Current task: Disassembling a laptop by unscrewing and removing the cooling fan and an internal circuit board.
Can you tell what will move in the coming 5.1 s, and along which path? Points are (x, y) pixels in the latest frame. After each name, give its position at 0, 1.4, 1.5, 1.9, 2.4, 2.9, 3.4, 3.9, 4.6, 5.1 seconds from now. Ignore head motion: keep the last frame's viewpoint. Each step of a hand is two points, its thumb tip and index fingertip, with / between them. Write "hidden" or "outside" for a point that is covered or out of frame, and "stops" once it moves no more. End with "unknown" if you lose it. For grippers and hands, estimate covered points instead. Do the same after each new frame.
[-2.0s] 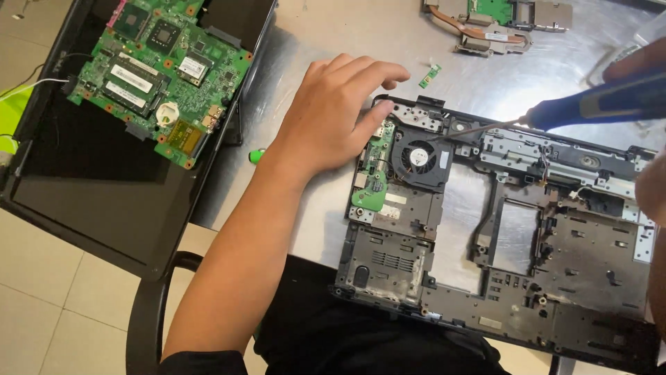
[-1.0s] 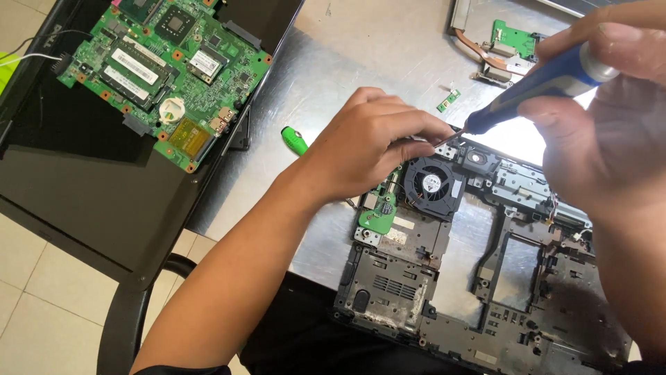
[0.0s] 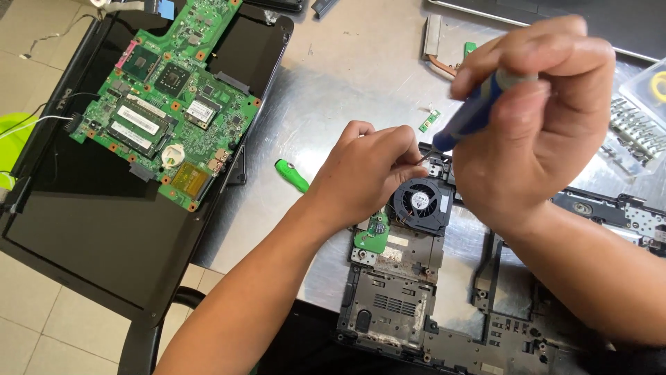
blue-handled screwdriver: (468, 118) (456, 133) (448, 133) (463, 123) (469, 121) (465, 124) (457, 125) (449, 121) (512, 88) (575, 85)
left hand: (426, 172)/(404, 165) (436, 173)/(410, 169) (436, 170)/(406, 167) (431, 168)/(428, 162) (430, 161)/(425, 160) (431, 167)/(421, 161) (433, 167)/(418, 161) (432, 168)/(415, 160) (423, 164)/(422, 133) (428, 177)/(433, 145)
right hand: (532, 82)/(522, 69) (510, 167)/(535, 88) (492, 146)/(516, 89) (536, 97)/(522, 69) (524, 96)/(531, 58) (517, 105)/(525, 69) (497, 118)/(518, 73) (466, 125)/(487, 68) (607, 56)/(620, 6) outside

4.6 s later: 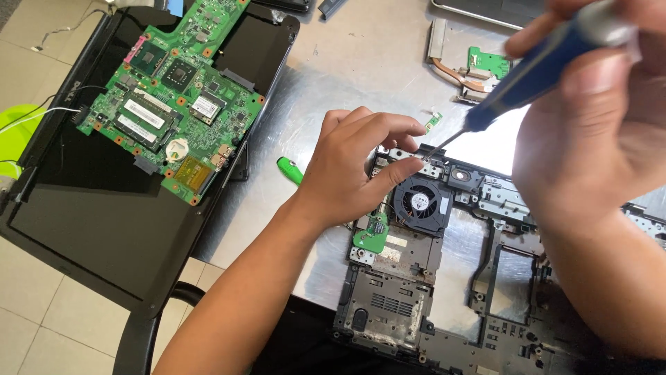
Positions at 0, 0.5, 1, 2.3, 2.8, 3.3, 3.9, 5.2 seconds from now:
blue-handled screwdriver: (510, 92) (571, 89) outside outside outside (635, 312) (483, 237) (466, 223)
left hand: (422, 165)/(422, 135) (427, 179)/(432, 147) (420, 159)/(427, 146) (625, 110)/outside (409, 199)/(420, 174) (371, 228)/(384, 192) (352, 233)/(380, 192) (364, 219)/(386, 193)
right hand: (603, 62)/(617, 13) outside outside outside unknown

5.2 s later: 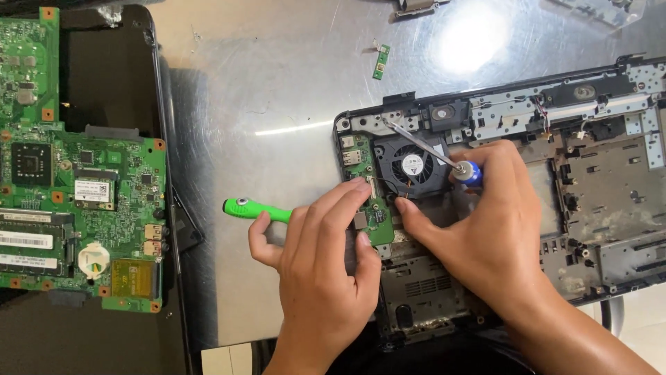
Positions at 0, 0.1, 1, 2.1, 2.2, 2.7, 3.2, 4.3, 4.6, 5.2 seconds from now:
blue-handled screwdriver: (465, 172) (467, 170) (488, 191) (573, 260) (589, 284) outside outside outside outside outside
black laptop cooling fan: (413, 165) (413, 166) (411, 177) (565, 213) (567, 241) outside outside outside outside outside
left hand: (357, 233)/(368, 193) (358, 235)/(370, 195) (364, 243)/(383, 213) (385, 255)/(365, 206) (397, 273)/(377, 234) outside outside outside outside outside
right hand: (408, 201)/(460, 159) (407, 201)/(465, 166) (399, 219)/(474, 176) (655, 227)/(529, 203) (661, 263)/(540, 227) outside outside outside outside outside

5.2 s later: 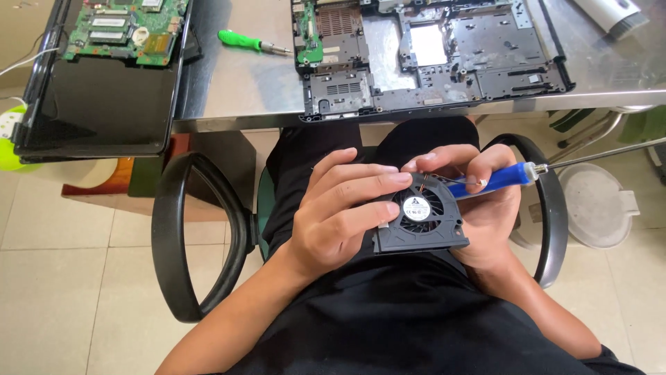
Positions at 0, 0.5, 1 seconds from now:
blue-handled screwdriver: (517, 174) (538, 178) (489, 150)
black laptop cooling fan: (418, 211) (437, 192) (397, 161)
left hand: (384, 205)/(394, 211) (415, 207)/(409, 183) (381, 178)/(376, 169)
right hand: (431, 232)/(472, 187) (457, 204)/(494, 188) (422, 182)/(457, 163)

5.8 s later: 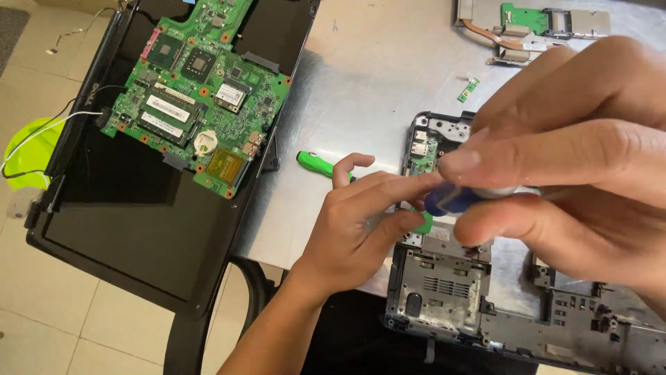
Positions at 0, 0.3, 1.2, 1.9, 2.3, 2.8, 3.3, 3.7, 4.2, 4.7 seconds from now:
blue-handled screwdriver: hidden (446, 232) (463, 235) (467, 250) (468, 251) (502, 248) (538, 245) (474, 232) (457, 224) (469, 246)
left hand: (422, 218)/(435, 182) (444, 243)/(421, 219) (457, 228)/(417, 202) (431, 231)/(426, 206) (454, 241)/(407, 219) (447, 248)/(433, 200) (443, 237)/(426, 221) (455, 244)/(427, 194) (436, 233)/(439, 184) (433, 231)/(436, 203)

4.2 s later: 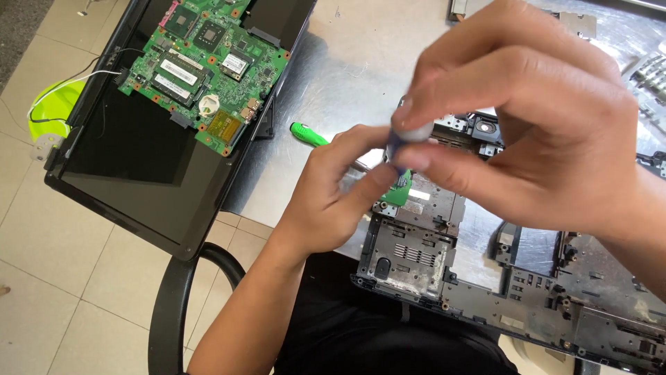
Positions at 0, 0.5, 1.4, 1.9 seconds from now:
blue-handled screwdriver: (404, 142) (413, 161) (424, 167) (430, 138)
left hand: (400, 171)/(410, 136) (398, 170)/(405, 152) (424, 194)/(416, 167) (383, 194)/(389, 184)
right hand: (406, 148)/(406, 110) (421, 171)/(413, 130) (418, 203)/(442, 155) (436, 149)/(449, 97)

